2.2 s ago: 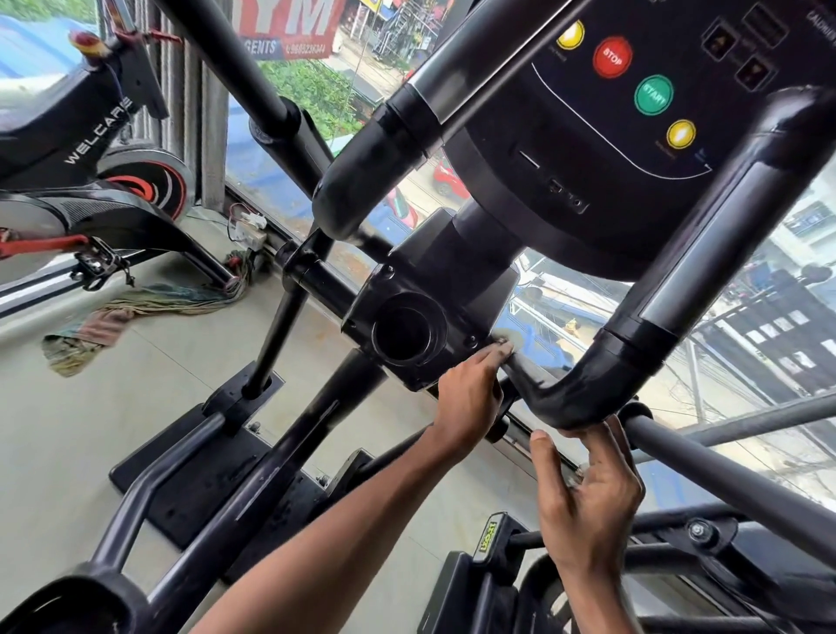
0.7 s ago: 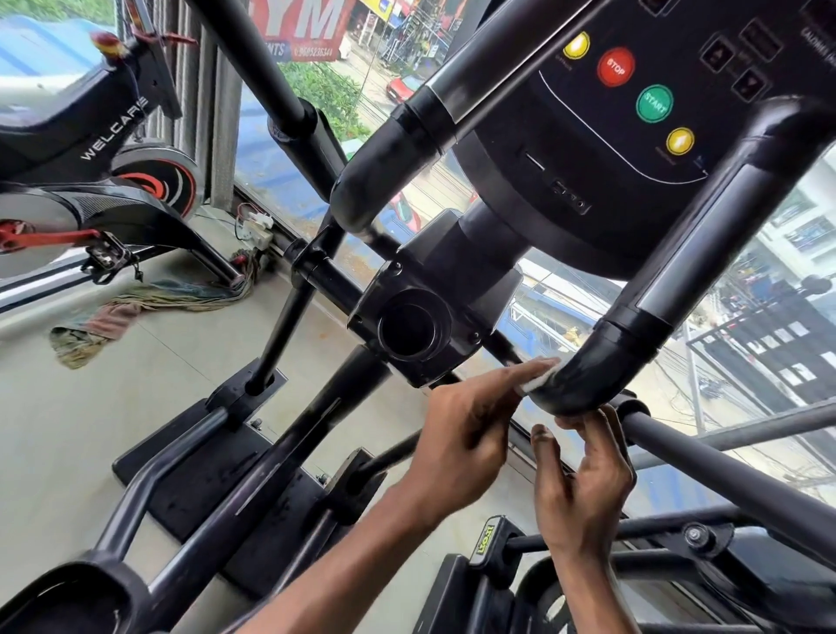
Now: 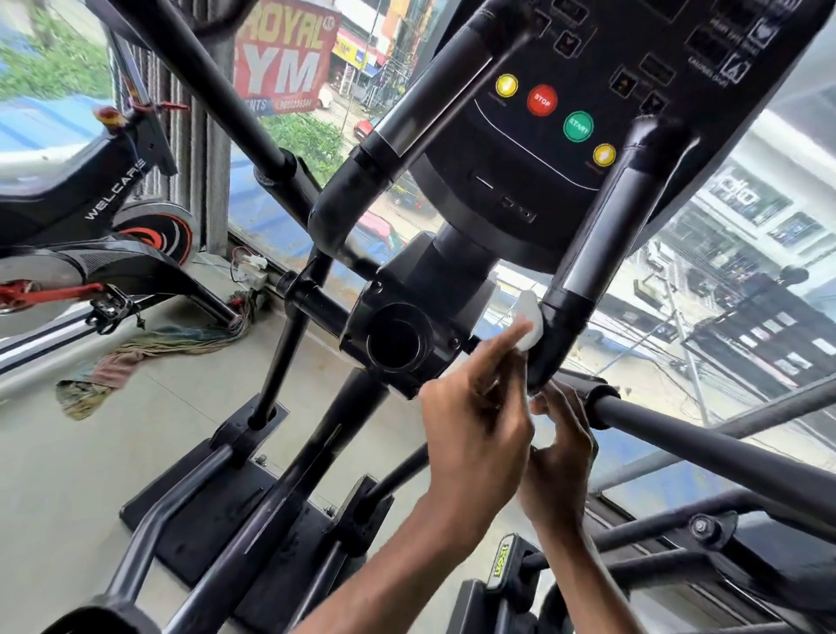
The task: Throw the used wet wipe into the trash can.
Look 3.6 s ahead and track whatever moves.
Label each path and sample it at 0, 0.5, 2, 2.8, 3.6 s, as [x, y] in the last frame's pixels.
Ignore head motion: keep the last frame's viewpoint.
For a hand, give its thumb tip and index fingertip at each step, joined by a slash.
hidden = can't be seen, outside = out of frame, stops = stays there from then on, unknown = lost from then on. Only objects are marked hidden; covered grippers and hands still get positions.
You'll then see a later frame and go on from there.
white wet wipe: [528, 319] [518, 330] [480, 438] [396, 382] [352, 251]
left hand: [510, 360]/[526, 329] [495, 364]/[515, 340] [453, 456]/[476, 448] [391, 378]/[386, 374] [365, 246]/[352, 205]
right hand: [519, 416]/[519, 389] [520, 409]/[529, 364] [469, 450]/[487, 412] [351, 393]/[379, 351] [374, 227]/[363, 219]

